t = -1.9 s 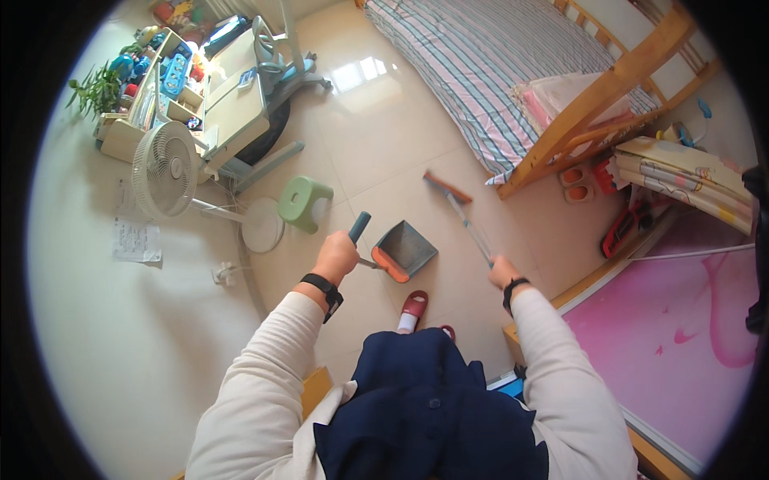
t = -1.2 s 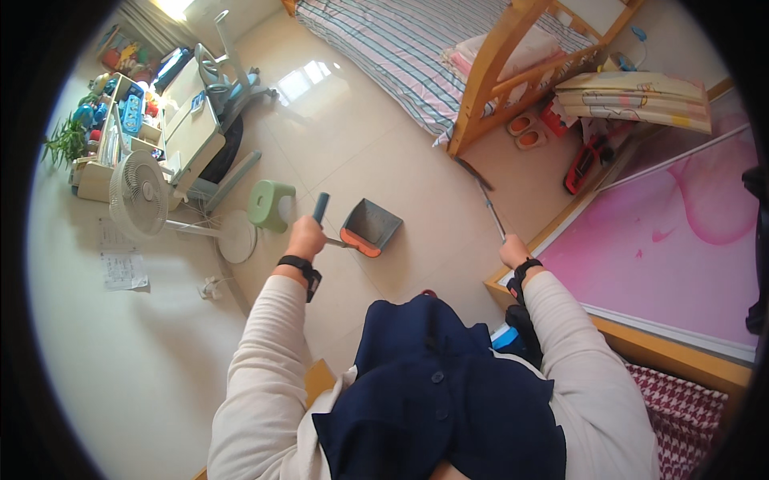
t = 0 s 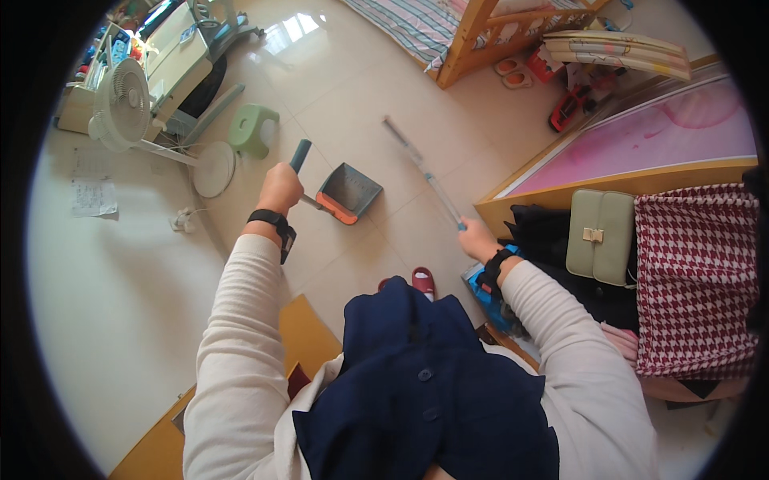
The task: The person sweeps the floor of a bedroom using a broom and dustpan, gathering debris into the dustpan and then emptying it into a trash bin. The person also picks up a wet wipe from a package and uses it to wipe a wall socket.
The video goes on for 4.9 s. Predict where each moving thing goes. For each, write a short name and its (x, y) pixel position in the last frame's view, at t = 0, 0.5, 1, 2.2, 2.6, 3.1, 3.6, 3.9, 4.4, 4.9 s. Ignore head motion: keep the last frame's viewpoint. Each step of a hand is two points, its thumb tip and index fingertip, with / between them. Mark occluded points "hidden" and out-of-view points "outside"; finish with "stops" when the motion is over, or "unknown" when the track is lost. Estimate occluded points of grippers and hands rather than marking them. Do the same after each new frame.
gray and orange long-handled dustpan: (347, 194) (350, 196) (351, 206) (379, 307) (378, 348) (366, 363) (358, 367) (349, 370) (346, 378) (348, 385)
orange broom with metal handle: (423, 169) (462, 203) (411, 196) (454, 290) (451, 261) (413, 315) (365, 278) (367, 272) (368, 303) (361, 312)
left hand: (292, 183)/(291, 181) (288, 184)/(286, 181) (294, 208)/(294, 204) (317, 319)/(319, 312) (327, 367)/(324, 362) (327, 378)/(325, 373) (332, 398)/(326, 396) (335, 397)/(327, 395) (338, 401)/(328, 395) (341, 418)/(330, 412)
right hand: (463, 231)/(460, 221) (446, 274)/(444, 272) (448, 265)/(447, 249) (460, 332)/(459, 335) (481, 308)/(478, 298) (454, 357)/(447, 347) (425, 300)/(419, 291) (435, 296)/(430, 295) (459, 305)/(447, 295) (442, 314)/(431, 309)

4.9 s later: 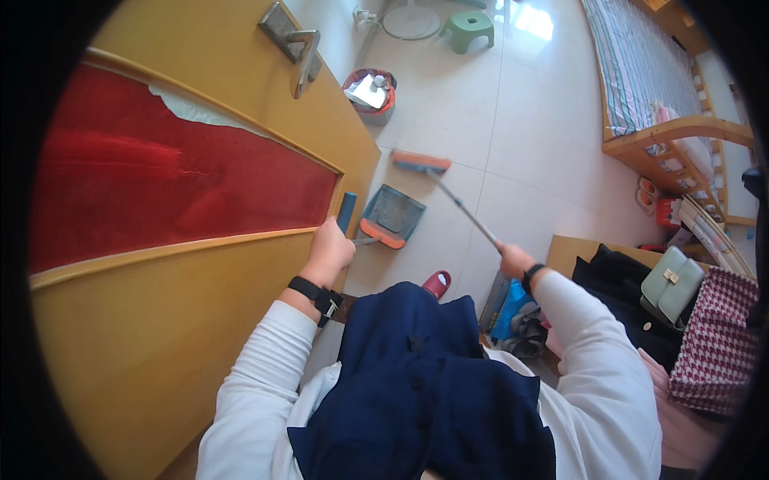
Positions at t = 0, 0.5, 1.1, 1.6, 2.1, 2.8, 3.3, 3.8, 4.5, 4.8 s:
gray and orange long-handled dustpan: (390, 217) (389, 226) (372, 286) (364, 321) (358, 331) (356, 327) (353, 330) (364, 329) (360, 333) (361, 324)
orange broom with metal handle: (447, 192) (475, 192) (422, 277) (447, 276) (413, 326) (416, 276) (432, 291) (476, 283) (495, 276) (534, 266)
left hand: (343, 239)/(338, 225) (349, 242)/(343, 233) (337, 282)/(336, 277) (327, 317)/(325, 310) (324, 331)/(322, 321) (311, 336)/(304, 325) (316, 343)/(314, 335) (321, 346)/(323, 339) (332, 340)/(330, 336) (322, 337)/(321, 332)
right hand: (506, 256)/(497, 247) (541, 256)/(534, 245) (471, 331)/(465, 322) (483, 334)/(479, 321) (457, 379)/(455, 371) (450, 332)/(447, 326) (484, 355)/(482, 339) (461, 341)/(461, 339) (485, 347)/(489, 335) (509, 311)/(508, 312)

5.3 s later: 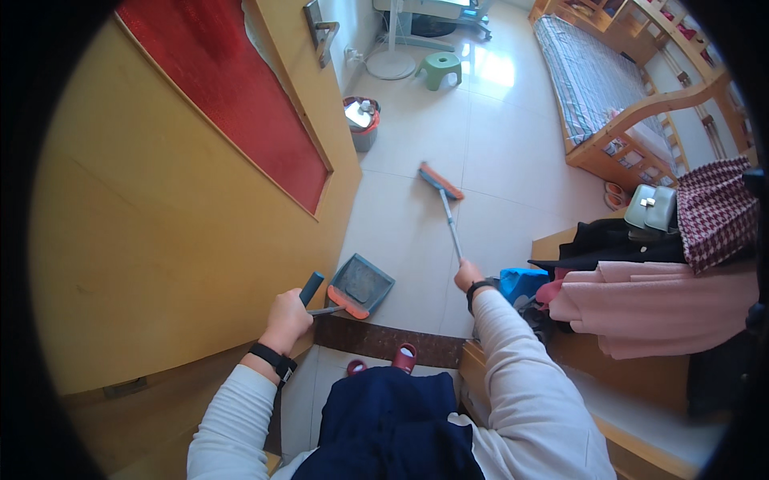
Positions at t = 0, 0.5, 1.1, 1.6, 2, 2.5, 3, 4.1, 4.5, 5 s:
gray and orange long-handled dustpan: (359, 287) (352, 317) (331, 387) (326, 407) (324, 418) (325, 420) (320, 441) (288, 465) (283, 467) (286, 477)
orange broom with metal handle: (447, 208) (381, 322) (466, 329) (350, 402) (428, 373) (368, 403) (418, 402) (401, 443) (341, 459) (380, 473)
left hand: (305, 311)/(304, 304) (310, 303)/(311, 298) (304, 389)/(298, 381) (301, 397)/(300, 389) (293, 411)/(290, 404) (282, 415)/(283, 408) (268, 442)/(268, 436) (247, 460)/(245, 455) (247, 456)/(248, 451) (247, 468)/(249, 463)
right hand: (462, 270)/(461, 268) (435, 373)/(430, 361) (459, 366)/(455, 371) (384, 445)/(381, 434) (441, 434)/(438, 423) (394, 455)/(392, 446) (440, 452)/(438, 441) outside/(408, 475) outside outside

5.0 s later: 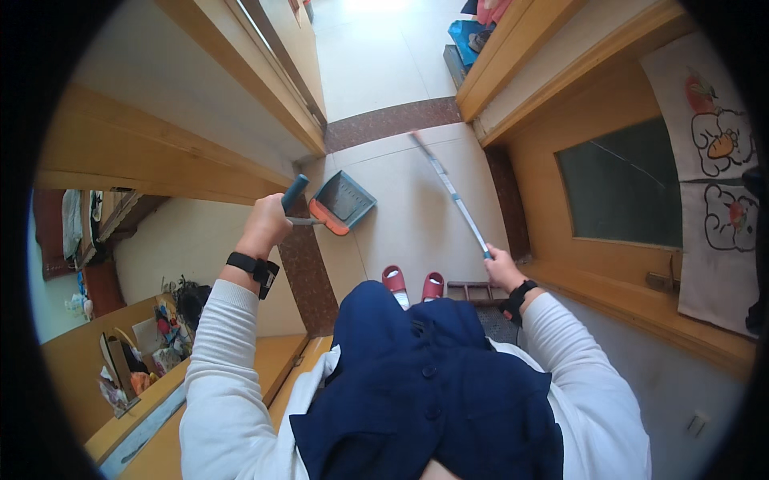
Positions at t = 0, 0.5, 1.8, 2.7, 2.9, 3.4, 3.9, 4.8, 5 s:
gray and orange long-handled dustpan: (340, 204) (370, 213) (354, 304) (357, 329) (354, 330) (357, 322) (356, 318) (353, 248) (347, 250)
orange broom with metal handle: (448, 185) (419, 217) (391, 301) (392, 316) (385, 321) (509, 266) (389, 318) (436, 196) (390, 248)
left hand: (285, 217)/(285, 208) (319, 217)/(321, 209) (288, 327)/(281, 319) (294, 348)/(292, 340) (290, 349)/(286, 341) (284, 348)/(281, 340) (287, 339)/(283, 332) (287, 273)/(281, 265) (292, 270)/(284, 261)
right hand: (485, 259)/(482, 246) (446, 284)/(439, 273) (464, 329)/(453, 318) (425, 360)/(420, 357) (428, 363)/(418, 351) (507, 302)/(505, 305) (433, 355)/(424, 344) (454, 260)/(455, 259) (453, 297)/(443, 284)

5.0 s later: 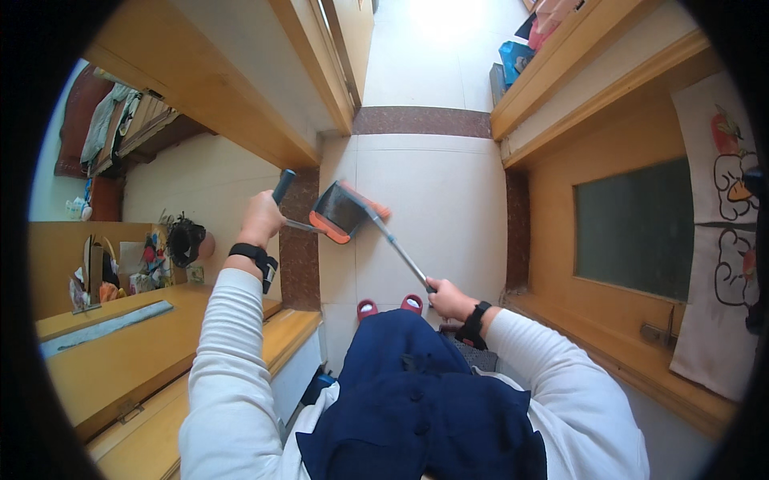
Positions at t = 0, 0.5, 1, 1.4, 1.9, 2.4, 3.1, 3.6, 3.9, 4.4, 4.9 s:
gray and orange long-handled dustpan: (338, 214) (304, 202) (279, 198) (277, 207) (261, 267) (265, 251) (414, 97) (427, 7) outside outside outside
orange broom with metal handle: (382, 228) (426, 128) (364, 173) (325, 183) (295, 239) (329, 201) (480, 68) (476, 3) outside outside outside
left hand: (278, 216)/(275, 205) (242, 233)/(235, 226) (236, 213)/(233, 211) (233, 246)/(228, 244) (228, 311)/(221, 308) (223, 303)/(217, 298) (346, 98)/(334, 94) (385, 9)/(373, 10) outside outside outside
right hand: (432, 296)/(425, 281) (464, 178)/(461, 179) (415, 234)/(413, 230) (410, 219)/(396, 211) (351, 258)/(347, 260) (447, 226)/(427, 215) (518, 165)/(523, 168) (517, 75)/(514, 73) (513, 37)/(511, 36) outside outside

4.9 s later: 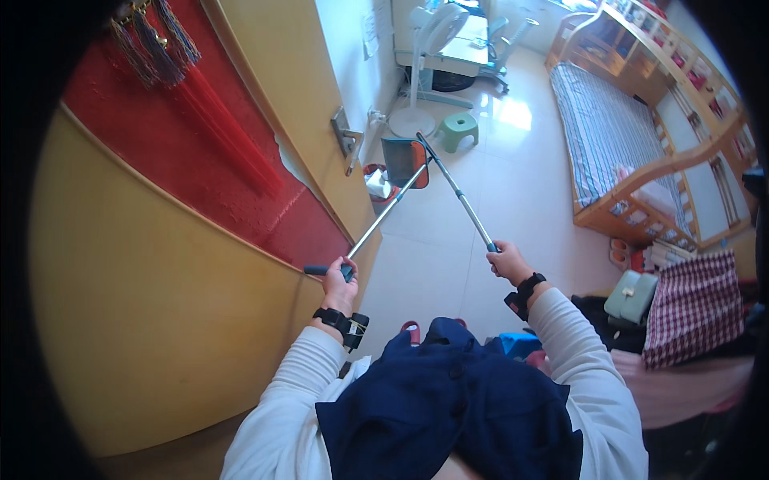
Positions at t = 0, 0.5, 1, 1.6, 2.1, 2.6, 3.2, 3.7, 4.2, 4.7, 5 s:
gray and orange long-handled dustpan: (405, 164) (386, 152) (382, 148) (383, 151) (385, 153) (409, 146) (427, 234) (426, 234) (418, 228) (418, 227) (420, 235)
orange broom with metal handle: (454, 187) (443, 163) (433, 165) (443, 162) (437, 169) (465, 170) (481, 210) (461, 240) (487, 184) (441, 202) (453, 244)
left hand: (338, 256)/(339, 258) (360, 265)/(365, 260) (363, 263)/(368, 258) (361, 269)/(367, 262) (365, 268)/(372, 262) (356, 255)/(348, 262) (402, 258)/(396, 252) (407, 233)/(403, 229) (399, 236)/(392, 232) stops
right hand: (488, 254)/(486, 251) (489, 239)/(486, 221) (492, 234)/(486, 219) (503, 234)/(498, 218) (501, 240)/(494, 223) (516, 234)/(512, 220) (507, 250)/(503, 249) (532, 270)/(522, 261) (504, 218)/(500, 216) (487, 236)/(482, 234) (516, 271)/(503, 266)

